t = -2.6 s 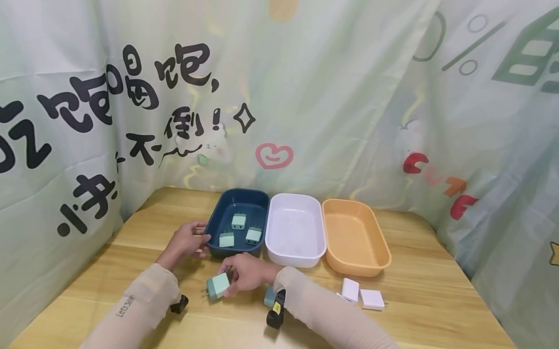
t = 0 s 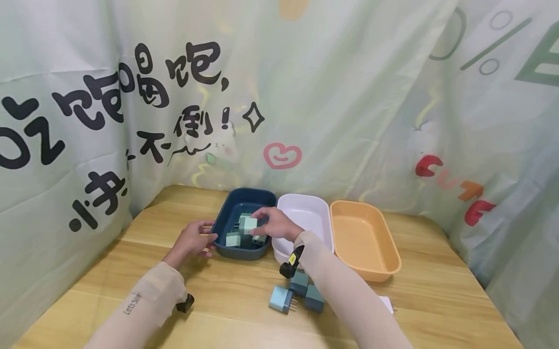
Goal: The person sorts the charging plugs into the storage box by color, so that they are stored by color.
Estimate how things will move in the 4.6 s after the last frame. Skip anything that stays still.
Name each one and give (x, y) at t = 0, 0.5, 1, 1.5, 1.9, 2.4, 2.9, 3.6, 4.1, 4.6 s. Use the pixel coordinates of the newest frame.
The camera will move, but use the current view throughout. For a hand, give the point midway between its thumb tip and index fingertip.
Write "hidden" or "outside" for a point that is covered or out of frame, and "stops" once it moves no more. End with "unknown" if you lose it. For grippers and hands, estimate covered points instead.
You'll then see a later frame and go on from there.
green charging plug: (248, 226) (253, 220) (256, 214) (257, 211) (259, 211) (264, 214) stops
right hand: (254, 226) (258, 220) (262, 215) (263, 212) (265, 210) (269, 209) (276, 210) (295, 232) (311, 251) (323, 271)

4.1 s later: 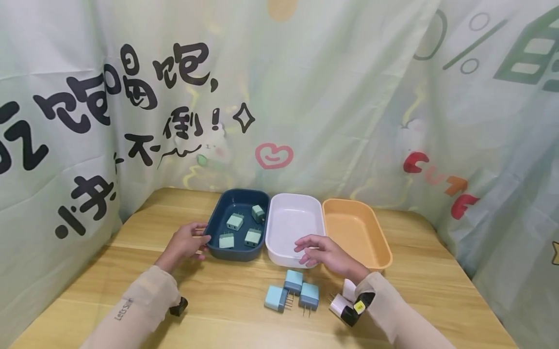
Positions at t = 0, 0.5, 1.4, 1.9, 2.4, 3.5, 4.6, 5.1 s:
blue charging plug: (309, 296) (309, 296) (309, 295) (309, 293) (311, 289) (304, 257) (291, 230) (286, 222)
right hand: (304, 249) (316, 269) (314, 298) (314, 297) (317, 292) (312, 259) (298, 231) (293, 222)

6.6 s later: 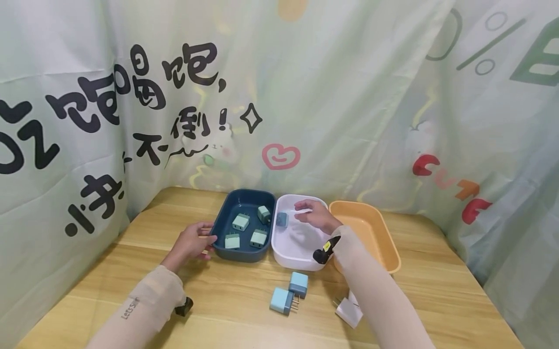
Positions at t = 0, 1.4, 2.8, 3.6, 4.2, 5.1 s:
blue charging plug: (299, 283) (299, 283) (298, 283) (300, 283) (300, 281) (299, 272)
right hand: (299, 213) (320, 246) (304, 287) (305, 288) (306, 288) (304, 275)

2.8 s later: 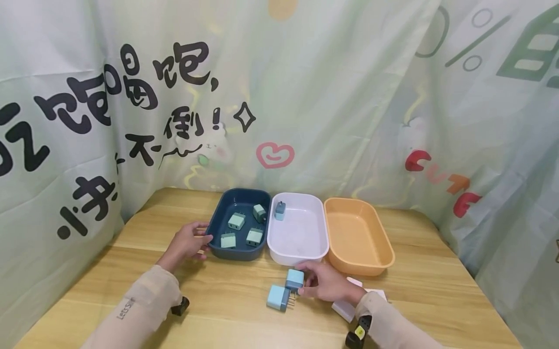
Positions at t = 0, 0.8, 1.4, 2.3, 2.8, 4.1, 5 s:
blue charging plug: (294, 280) (296, 280) (296, 278) (295, 269) (294, 256) (291, 233) (290, 224)
right hand: (300, 283) (301, 285) (302, 284) (300, 272) (299, 259) (297, 234) (296, 226)

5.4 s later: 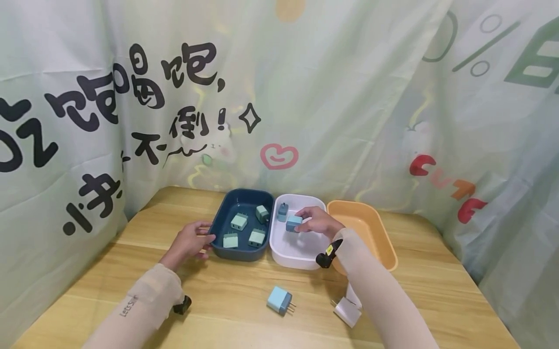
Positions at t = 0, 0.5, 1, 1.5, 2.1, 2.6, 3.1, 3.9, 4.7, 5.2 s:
blue charging plug: (293, 224) (293, 223) (284, 236) stops
blue charging plug: (279, 300) (279, 300) (279, 300) (279, 300) (279, 300) (279, 300) (279, 300) (278, 299) (280, 273) (285, 254)
right hand: (300, 225) (299, 224) (301, 221) (305, 224) (302, 237) (296, 260) (287, 292) (286, 304) (286, 277) (291, 257)

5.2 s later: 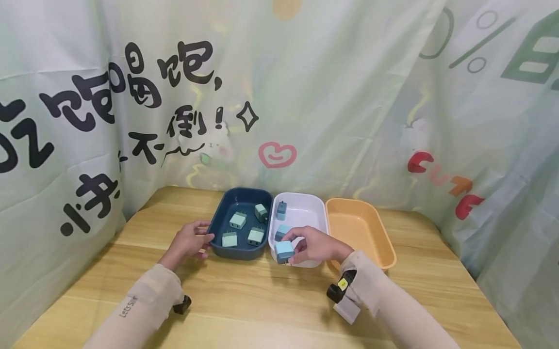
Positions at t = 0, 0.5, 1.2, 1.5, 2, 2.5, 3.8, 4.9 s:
blue charging plug: (284, 252) (286, 237) (291, 223) (291, 220) (294, 218) (296, 218) (300, 222) (300, 222)
right hand: (290, 255) (291, 240) (295, 226) (297, 222) (300, 220) (303, 218) (343, 230) (391, 291)

